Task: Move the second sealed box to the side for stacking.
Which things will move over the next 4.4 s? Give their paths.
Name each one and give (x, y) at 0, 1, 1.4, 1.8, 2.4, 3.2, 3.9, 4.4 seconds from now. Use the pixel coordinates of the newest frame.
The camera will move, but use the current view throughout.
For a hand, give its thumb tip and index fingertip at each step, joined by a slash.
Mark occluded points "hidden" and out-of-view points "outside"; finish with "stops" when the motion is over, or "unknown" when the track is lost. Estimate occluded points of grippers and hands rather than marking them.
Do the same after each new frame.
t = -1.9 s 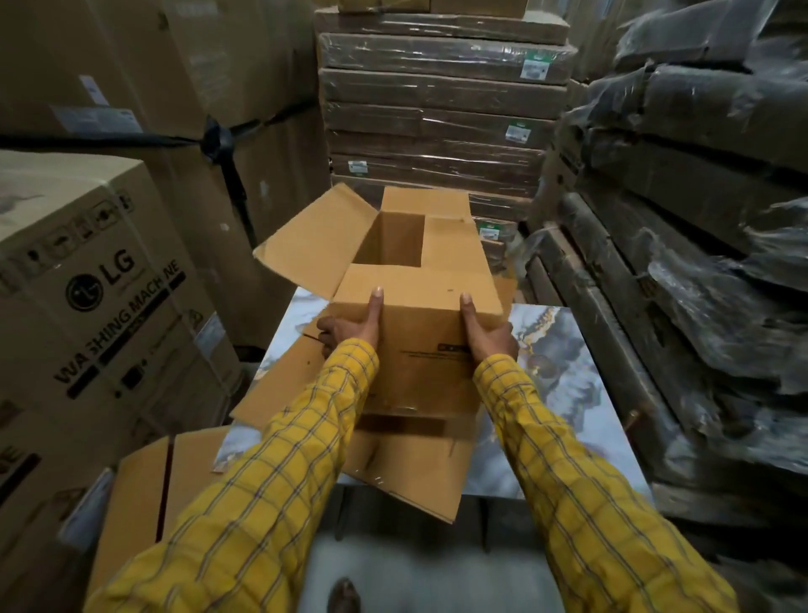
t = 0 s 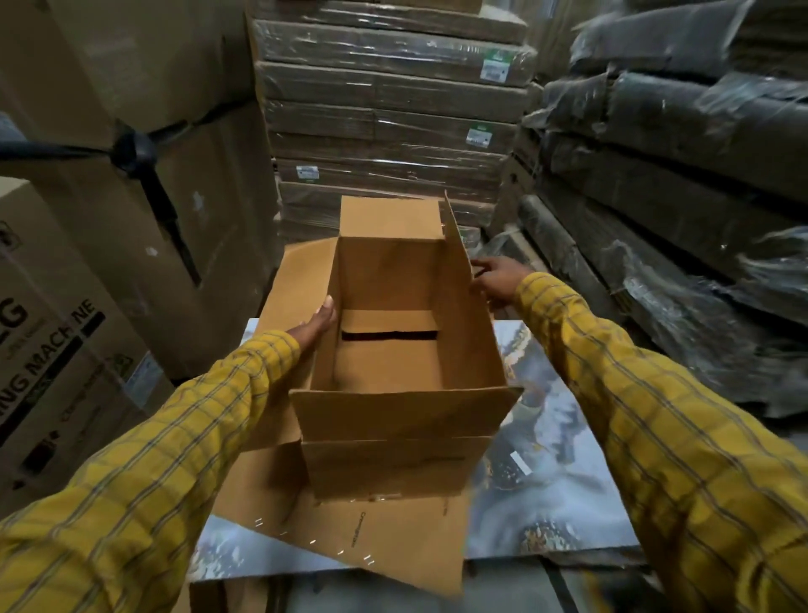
left hand: (336, 303)/(327, 310) (357, 339)/(332, 294) (359, 326)/(342, 281) (361, 329)/(343, 279) (361, 330)/(342, 278) (340, 302)/(307, 269) (334, 254)/(349, 266) (392, 334)/(375, 304)
right hand: (470, 288)/(467, 266) (431, 378)/(476, 332) (424, 336)/(467, 306) (411, 265)/(450, 243) (452, 213)/(430, 240) (417, 329)/(435, 293) (414, 324)/(437, 291) (460, 317)/(490, 306)

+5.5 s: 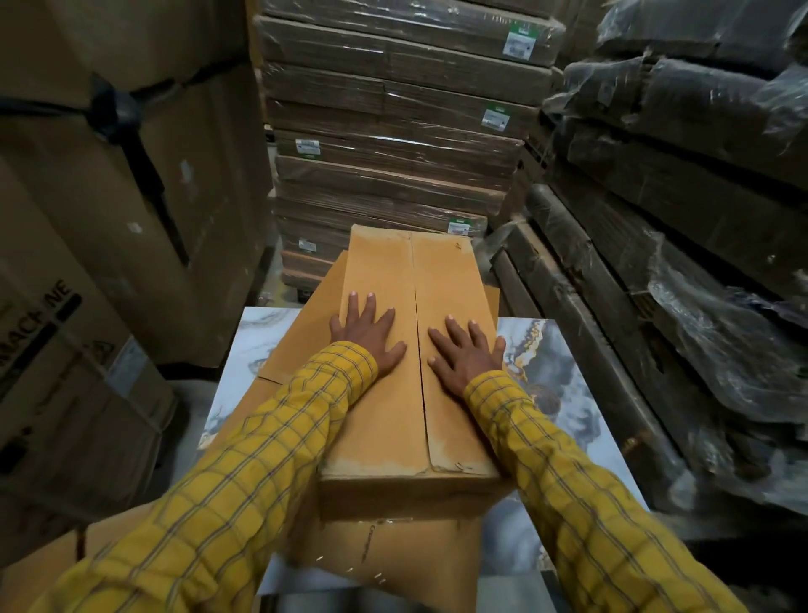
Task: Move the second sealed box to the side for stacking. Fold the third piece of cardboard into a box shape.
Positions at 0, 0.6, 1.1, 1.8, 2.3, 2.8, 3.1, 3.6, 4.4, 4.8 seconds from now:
brown cardboard box: (414, 360) (405, 356) (344, 349) (115, 480) outside outside outside outside outside outside
Crompton cardboard box: (385, 550) (385, 550) (385, 550) (385, 550) (385, 550) (385, 550) (385, 550) (385, 550) (385, 550) (375, 401)
left hand: (404, 344)/(391, 310) (390, 363)/(357, 325) (335, 389)/(288, 360) outside outside outside outside outside outside/(182, 570) (380, 521)/(369, 468)
right hand: (430, 356)/(433, 327) (442, 361)/(470, 324) (403, 351)/(411, 301) (113, 563)/(137, 453) outside outside outside outside outside/(276, 536) (423, 510)/(450, 468)

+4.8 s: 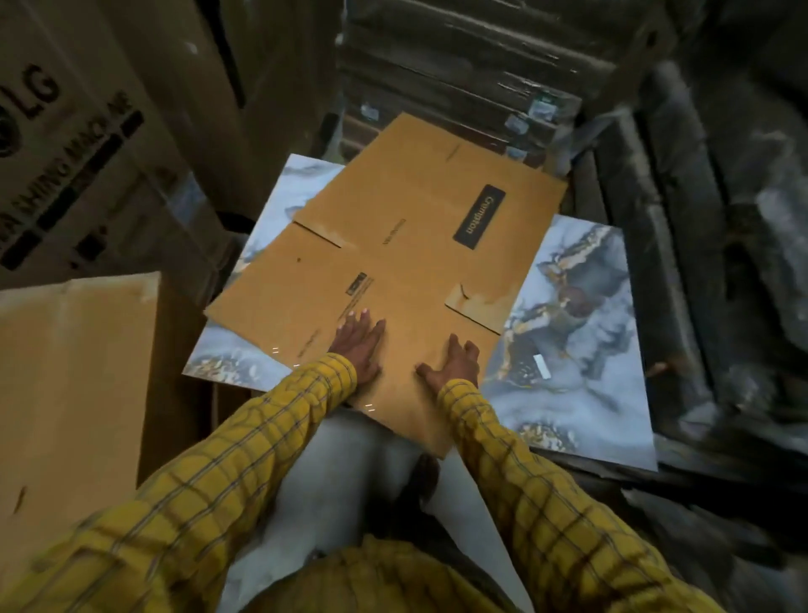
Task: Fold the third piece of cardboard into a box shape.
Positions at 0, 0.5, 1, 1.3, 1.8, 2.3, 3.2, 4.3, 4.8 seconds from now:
Crompton cardboard box: (398, 265) (392, 269) (389, 265) (388, 275) (402, 254) (431, 229) (407, 215) (421, 260) (433, 277)
left hand: (377, 364)/(377, 318) (477, 334)/(449, 294) (479, 325)/(462, 285) (440, 300)/(436, 272) (441, 281)/(475, 226) (400, 138)/(455, 100) (424, 175)/(411, 102) (420, 267)/(404, 182) (440, 340)/(416, 251)
right hand: (419, 364)/(455, 338) (490, 323)/(487, 344) (487, 299)/(475, 306) (458, 329)/(472, 324) (483, 270)/(493, 260) (533, 195)/(542, 192) (408, 225)/(472, 186) (490, 302)/(523, 245) (523, 295)/(556, 248)

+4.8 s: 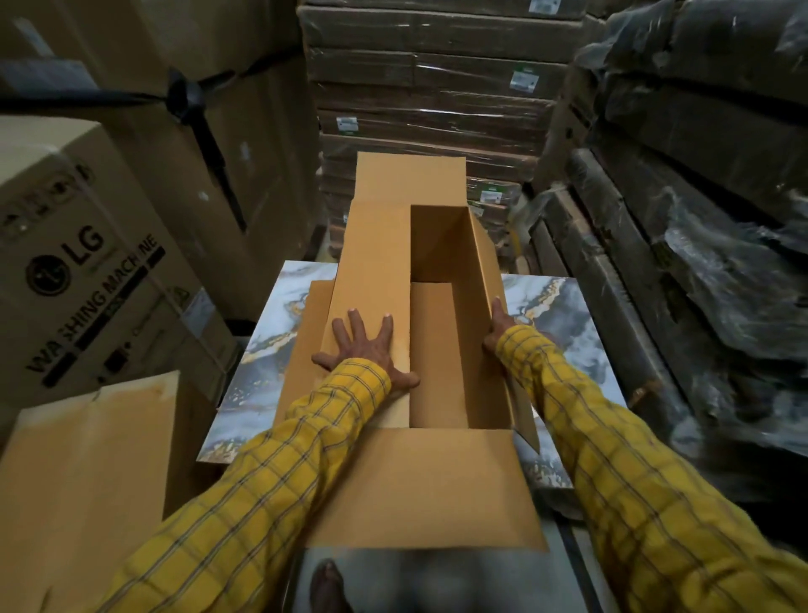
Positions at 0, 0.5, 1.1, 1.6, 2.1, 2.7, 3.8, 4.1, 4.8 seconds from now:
Crompton cardboard box: (417, 341) (409, 347) (400, 346) (401, 337) (402, 337) (400, 331) (407, 320) (404, 325) (404, 333)
left hand: (417, 382)/(387, 314) (411, 326)/(413, 309) (336, 351)/(313, 314) (338, 341)/(327, 309) (318, 289)/(339, 316) (367, 330)/(337, 297) (369, 288)/(348, 245) (371, 290)/(345, 241) (373, 290)/(344, 239)
right hand: (484, 339)/(503, 297) (485, 340)/(504, 295) (480, 342)/(499, 306) (519, 426)/(503, 357) (477, 369)/(506, 347) (460, 338)/(504, 309) (434, 255)/(471, 219) (430, 207)/(479, 189) (444, 245)/(445, 227)

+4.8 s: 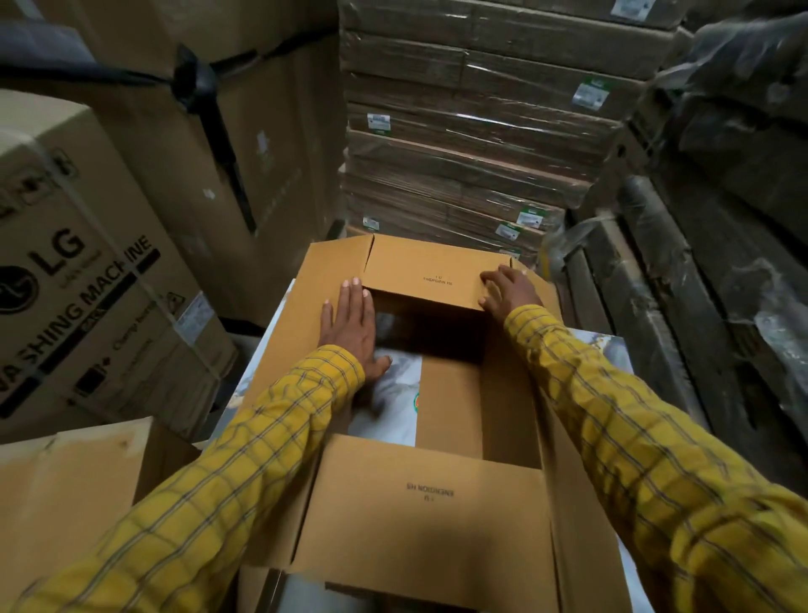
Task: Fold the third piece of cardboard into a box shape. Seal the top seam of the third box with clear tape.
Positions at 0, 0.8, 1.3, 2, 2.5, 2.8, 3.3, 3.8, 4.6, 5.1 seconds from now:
Crompton cardboard box: (423, 411) (419, 414) (444, 417) (454, 419) (431, 416) (430, 411) (421, 406) (415, 413) (433, 386) (433, 386)
roll of clear tape: (587, 429) (587, 429) (587, 429) (587, 429) (587, 429) (587, 429) (587, 429) (583, 428) (496, 269) (459, 258)
left hand: (391, 357)/(363, 289) (286, 298)/(278, 286) (413, 317)/(405, 289) (423, 368)/(415, 323) (423, 368)/(415, 323) (420, 366)/(414, 323) (466, 346)/(469, 312) (476, 354)/(490, 335) (468, 242)/(474, 257) (451, 232)/(450, 231)
right hand: (483, 303)/(485, 278) (458, 334)/(477, 298) (461, 342)/(484, 308) (531, 362)/(578, 341) (442, 327)/(491, 293) (424, 398)/(437, 367) (437, 398)/(462, 365) (553, 452)/(564, 444) (491, 289)/(499, 312) (454, 264)/(461, 284)

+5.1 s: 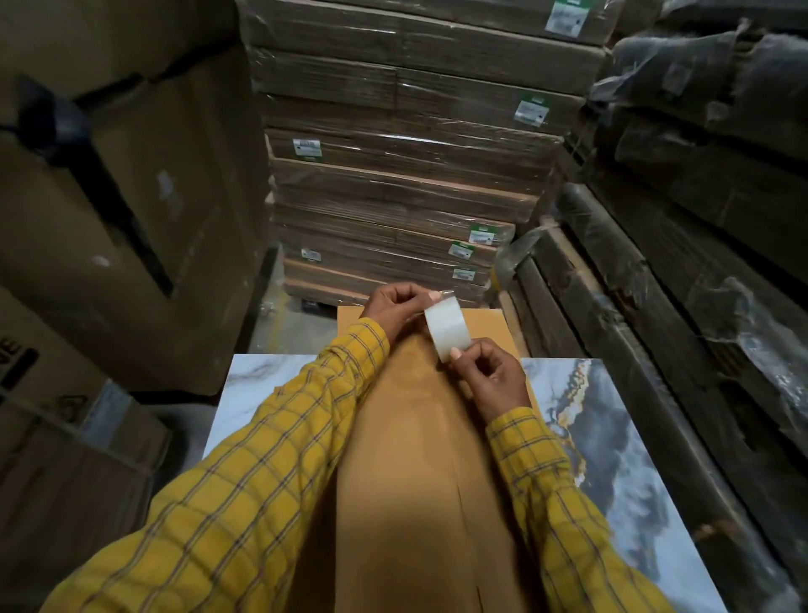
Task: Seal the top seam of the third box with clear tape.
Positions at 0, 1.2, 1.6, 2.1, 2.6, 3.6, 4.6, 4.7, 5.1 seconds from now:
Crompton cardboard box: (423, 461) (430, 451) (430, 453) (437, 460) (434, 470) (432, 488) (445, 531) stops
roll of clear tape: (447, 327) (439, 348) (440, 349) (444, 378) (445, 401) (452, 431) (465, 518) (479, 553) (490, 592)
left hand: (436, 301)/(437, 304) (417, 300)/(404, 299) (423, 296)/(422, 303) (427, 306)/(427, 301) (410, 305)/(421, 292) (412, 382)/(443, 354) (428, 443)/(460, 411) (426, 441)/(462, 412) (429, 483)/(462, 445)
right hand: (453, 351)/(463, 371) (439, 316)/(436, 337) (441, 322)/(440, 350) (449, 353)/(456, 379) (451, 368)/(455, 393) (450, 398)/(448, 415) (480, 509)/(469, 509) (482, 530)/(474, 521) (493, 577)/(483, 572)

